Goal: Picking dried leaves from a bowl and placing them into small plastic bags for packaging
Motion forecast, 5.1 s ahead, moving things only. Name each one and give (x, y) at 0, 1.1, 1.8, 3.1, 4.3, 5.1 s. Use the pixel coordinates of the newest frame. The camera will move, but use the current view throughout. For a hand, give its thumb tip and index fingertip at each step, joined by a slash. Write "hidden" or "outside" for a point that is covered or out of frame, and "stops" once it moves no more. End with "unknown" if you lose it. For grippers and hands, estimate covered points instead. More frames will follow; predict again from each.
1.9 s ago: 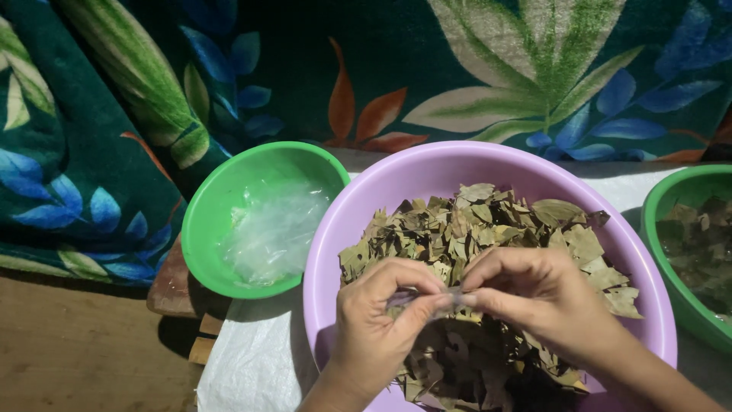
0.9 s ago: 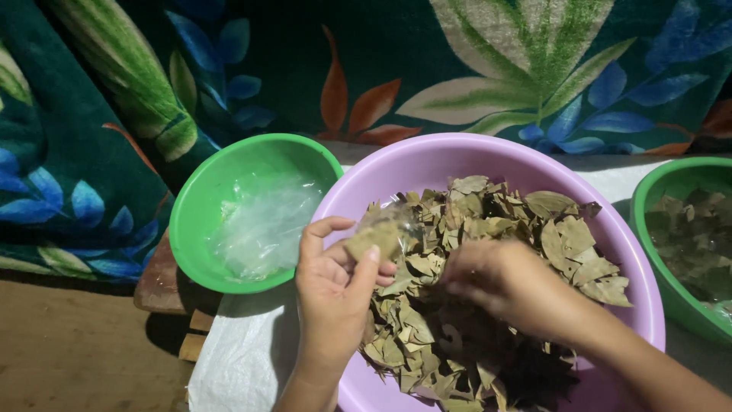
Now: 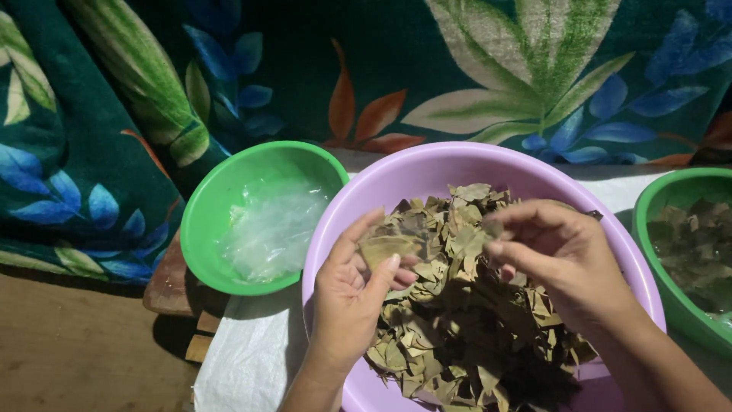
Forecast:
small clear plastic bag: (395, 246) (412, 263) (424, 267) (423, 273) (430, 297) (432, 292)
small dried leaf: (494, 231) (472, 230) (453, 241) (453, 234) hidden hidden
left hand: (398, 262)/(388, 215) (400, 259)/(417, 272) (411, 266)/(417, 285) (402, 268)/(425, 289) (423, 284)/(432, 277) (425, 285)/(427, 275)
right hand: (487, 252)/(485, 224) (491, 242)/(498, 236) (473, 245)/(473, 239) (480, 244)/(485, 245) (448, 302)/(455, 301) (444, 296)/(437, 302)

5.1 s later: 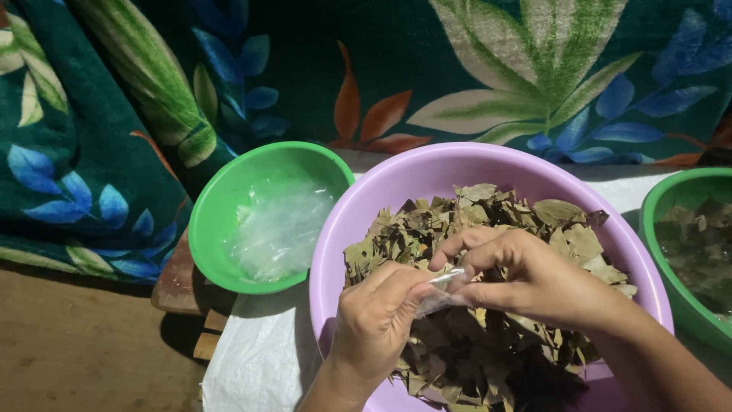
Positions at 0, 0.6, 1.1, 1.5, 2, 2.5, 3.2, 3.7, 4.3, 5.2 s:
small clear plastic bag: (437, 293) (415, 290) (389, 272) (391, 278) (405, 295) (410, 299) (419, 301) (423, 308) (420, 298) (412, 296)
long dried leaf: hidden hidden hidden (451, 309) (444, 238) (446, 219) (430, 251) (436, 281) (434, 280) (443, 219)
left hand: (431, 286)/(432, 277) (426, 287)/(422, 277) (398, 284)/(383, 256) (402, 290)/(376, 236) (404, 290)/(416, 292) (415, 300)/(424, 303) (413, 302)/(412, 307) (419, 309)/(421, 313) (412, 303)/(411, 312) (397, 288)/(409, 289)
right hand: (449, 297)/(442, 303) (447, 273)/(432, 259) (441, 344)/(412, 300) (449, 301)/(439, 297) (475, 231)/(479, 217) (482, 222)/(475, 210) (468, 230)/(466, 239) (444, 261)/(444, 262) (448, 247)/(422, 222) (470, 222)/(464, 215)

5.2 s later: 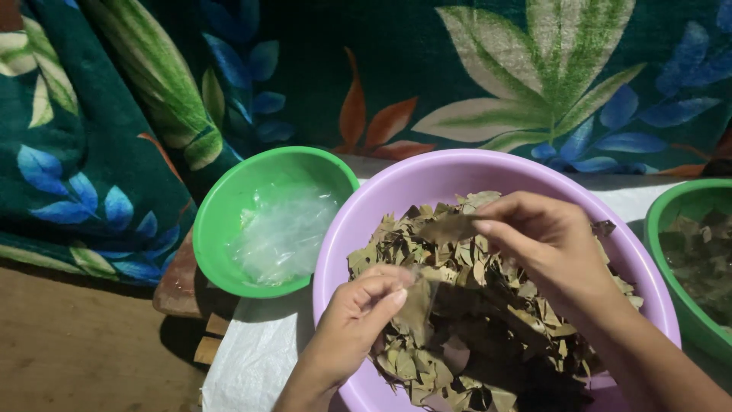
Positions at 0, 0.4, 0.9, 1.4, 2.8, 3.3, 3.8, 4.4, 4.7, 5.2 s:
small clear plastic bag: (416, 304) (409, 311) (406, 341) (410, 336) (419, 309) (413, 312) (432, 324) (426, 322) (423, 310) (415, 312)
long dried leaf: (448, 228) (419, 265) (410, 284) (417, 300) (440, 272) (424, 304) (450, 306) (437, 311) (434, 300) hidden
left hand: (402, 296)/(414, 297) (396, 297)/(409, 302) (411, 302)/(410, 326) (424, 311)/(409, 330) (406, 298)/(410, 296) (402, 300)/(403, 293) (437, 335)/(433, 312) (425, 327)/(428, 308) (436, 331)/(427, 288) (432, 333)/(396, 251)
right hand: (475, 231)/(469, 224) (449, 291)/(442, 281) (420, 304)/(423, 304) (418, 312)/(409, 270) (459, 273)/(457, 265) (443, 293)/(440, 295) (452, 286)/(444, 297) (445, 296)/(446, 292) (442, 284)/(448, 280) (426, 317)/(418, 286)

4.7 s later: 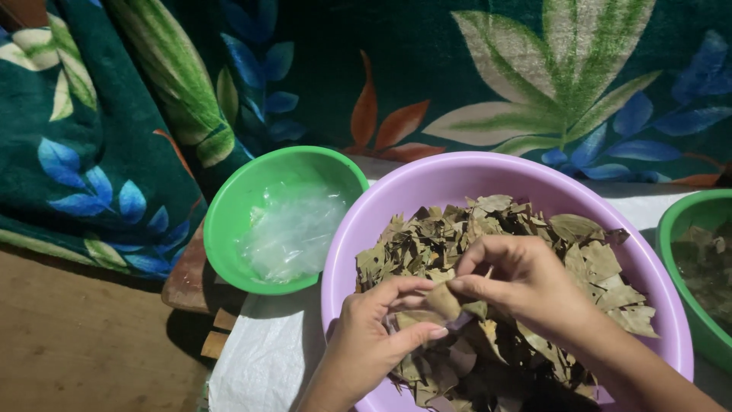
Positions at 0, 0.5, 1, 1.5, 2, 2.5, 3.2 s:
small clear plastic bag: (432, 311) (424, 313) (415, 319) (411, 298) (432, 308) (427, 311) (651, 244)
left hand: (444, 333)/(437, 289) (441, 335)/(406, 252) (451, 347)/(417, 250) (417, 305)/(397, 237) (434, 315)/(416, 245) (433, 320)/(416, 244) (424, 350)/(401, 264)
right hand: (451, 286)/(458, 282) (434, 319)/(427, 287) (413, 321)/(458, 324) (441, 292)/(450, 310) (439, 304)/(434, 272) (429, 308)/(427, 302) (725, 269)/(682, 229)

